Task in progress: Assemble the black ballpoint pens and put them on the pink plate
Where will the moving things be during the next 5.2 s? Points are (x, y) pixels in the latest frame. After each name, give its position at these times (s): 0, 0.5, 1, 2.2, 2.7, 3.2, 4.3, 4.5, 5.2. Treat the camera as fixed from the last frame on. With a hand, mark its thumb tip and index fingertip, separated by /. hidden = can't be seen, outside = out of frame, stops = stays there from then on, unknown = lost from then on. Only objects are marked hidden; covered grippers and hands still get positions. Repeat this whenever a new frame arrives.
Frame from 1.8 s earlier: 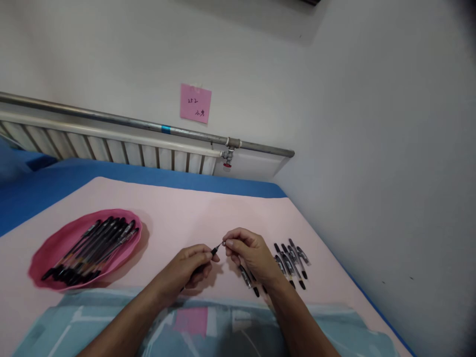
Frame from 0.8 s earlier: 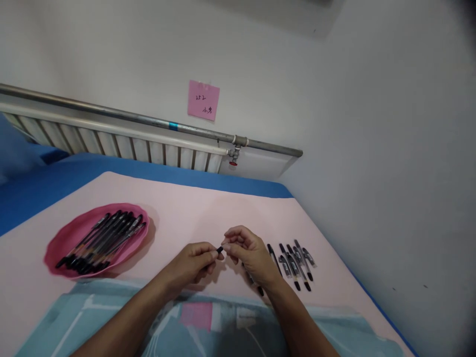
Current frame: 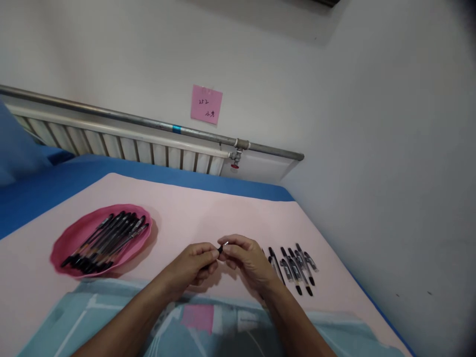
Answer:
clear and black pen cap: hidden hidden hidden hidden hidden hidden hidden (239, 263) (228, 247)
left hand: (221, 250)/(222, 260) (218, 247)/(220, 259) (218, 247)/(223, 257) (218, 247)/(223, 257) (218, 248)/(223, 258) (219, 246)/(221, 258) (218, 251)/(217, 262) (219, 250)/(215, 266) (224, 261)/(226, 264)
right hand: (225, 245)/(220, 240) (224, 245)/(218, 239) (224, 244)/(217, 238) (224, 239)/(220, 237) (223, 240)/(219, 240) (223, 241)/(220, 242) (249, 271)/(243, 271) (243, 263)/(238, 264) (235, 241)/(233, 239)

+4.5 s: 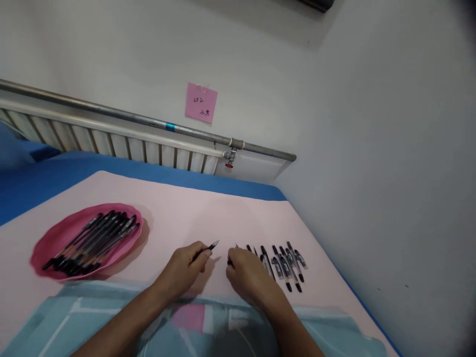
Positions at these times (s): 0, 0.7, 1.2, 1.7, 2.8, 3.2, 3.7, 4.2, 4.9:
black ballpoint pen barrel: hidden hidden hidden hidden (237, 264) (206, 272) (201, 283) (207, 277) (209, 275)
clear and black pen cap: (231, 262) (220, 246) (218, 246) (218, 245) hidden hidden hidden hidden hidden
thin black ink refill: (258, 257) (258, 257) (258, 257) (258, 257) (258, 257) (258, 257) (239, 251) (248, 239) (245, 242)
left hand: (211, 250)/(207, 265) (216, 261)/(217, 263) (214, 258)/(207, 272) (210, 254)/(211, 264) (200, 250)/(204, 248) (214, 252)/(210, 263) (218, 262)/(217, 272) (222, 266)/(222, 273) (224, 269)/(224, 275)
right hand: (235, 262)/(230, 263) (227, 240)/(225, 238) (224, 242)/(224, 241) (221, 240)/(220, 239) (245, 268)/(237, 263) (222, 257)/(216, 259) (242, 253)/(237, 247) (258, 230)/(260, 231) (258, 230)/(260, 230)

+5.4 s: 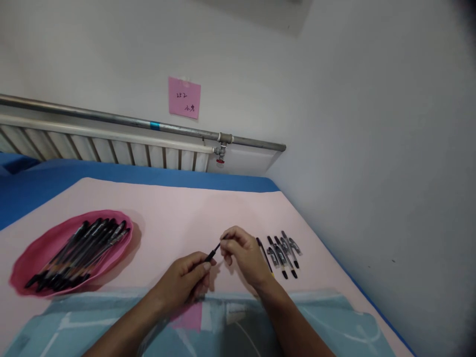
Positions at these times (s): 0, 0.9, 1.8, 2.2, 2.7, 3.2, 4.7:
black ballpoint pen barrel: (200, 272) (195, 266) (199, 271) (197, 270) (194, 271) (189, 281) (191, 273)
small silver pen tip: hidden (230, 238) (220, 252) (215, 251) (210, 250) (211, 249) hidden
left hand: (214, 262)/(215, 269) (207, 257)/(212, 263) (212, 267)/(215, 276) (212, 260)/(215, 271) (207, 258)/(211, 269) (207, 262)/(211, 267) (206, 269)/(212, 268)
right hand: (223, 241)/(223, 240) (236, 241)/(231, 241) (223, 249)/(219, 246) (218, 248)/(218, 244) (212, 250)/(206, 244) (211, 245)/(208, 246) (207, 249)/(206, 251)

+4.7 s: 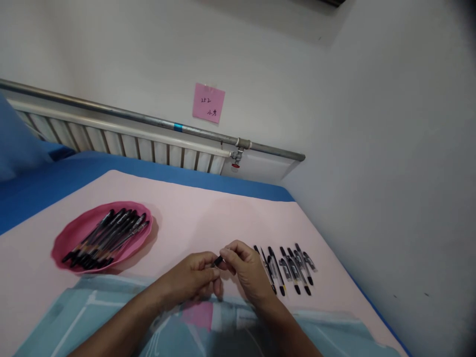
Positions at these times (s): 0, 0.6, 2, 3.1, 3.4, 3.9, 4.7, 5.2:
black ballpoint pen barrel: (207, 272) (207, 262) (186, 259) (215, 280) (214, 278) (209, 272) (135, 228) hidden
clear and black pen cap: hidden hidden (278, 259) (239, 252) (229, 261) (221, 259) hidden hidden
left hand: (223, 270)/(228, 270) (214, 258)/(219, 256) (202, 244)/(201, 245) (237, 275)/(226, 288) (235, 275)/(231, 278) (225, 273)/(229, 260) (160, 226)/(154, 220) (251, 258)/(240, 264)
right hand: (224, 251)/(222, 253) (220, 246)/(217, 249) (274, 245)/(268, 247) (244, 248)/(244, 239) (230, 259)/(231, 250) (223, 259)/(224, 252) (289, 244)/(287, 240) (294, 230)/(290, 227)

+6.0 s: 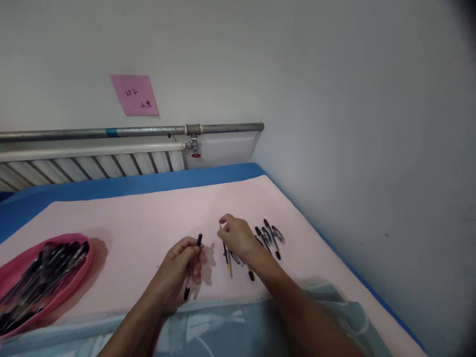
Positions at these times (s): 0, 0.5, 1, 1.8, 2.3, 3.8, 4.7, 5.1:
black ballpoint pen barrel: (193, 268) (194, 263) (192, 268) (190, 272) (185, 267) (184, 267) (184, 265) (181, 263)
thin black ink refill: (225, 251) (222, 226) (224, 225) (223, 228) (199, 242) hidden hidden hidden
small silver pen tip: hidden hidden hidden hidden hidden (207, 230) (200, 241) (198, 240)
left hand: (202, 247)/(202, 250) (206, 250)/(214, 250) (204, 250)/(212, 247) (202, 254)/(211, 252) (197, 246)/(203, 247) (199, 246)/(204, 249) (199, 246)/(202, 255) (199, 245)/(201, 255)
right hand: (225, 230)/(221, 223) (236, 208)/(239, 203) (239, 208)/(242, 202) (236, 211)/(238, 204) (222, 230)/(219, 229) (208, 227)/(208, 226) (199, 239)/(201, 240) (198, 237)/(194, 238)

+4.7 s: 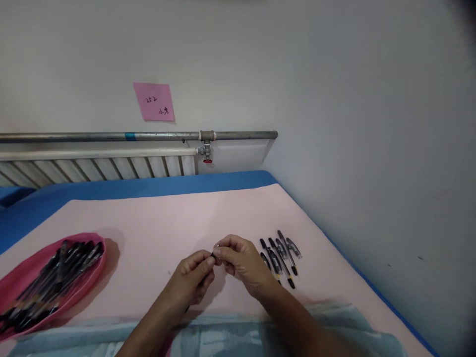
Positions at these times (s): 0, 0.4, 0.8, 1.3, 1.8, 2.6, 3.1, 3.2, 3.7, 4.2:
left hand: (214, 257)/(216, 267) (214, 256)/(216, 267) (214, 257)/(217, 267) (216, 268)/(220, 262) (213, 266)/(221, 254) (214, 267)/(221, 255) (217, 264)/(221, 255) (215, 261)/(220, 254) (216, 261)/(220, 260) (218, 262)/(222, 267)
right hand: (215, 249)/(217, 251) (214, 248)/(209, 248) (214, 247)/(211, 252) (217, 243)/(215, 249) (218, 245)/(212, 246) (218, 247)/(212, 246) (218, 242)/(213, 247) (229, 234)/(223, 240) (252, 263)/(246, 262) (238, 231)/(239, 229)

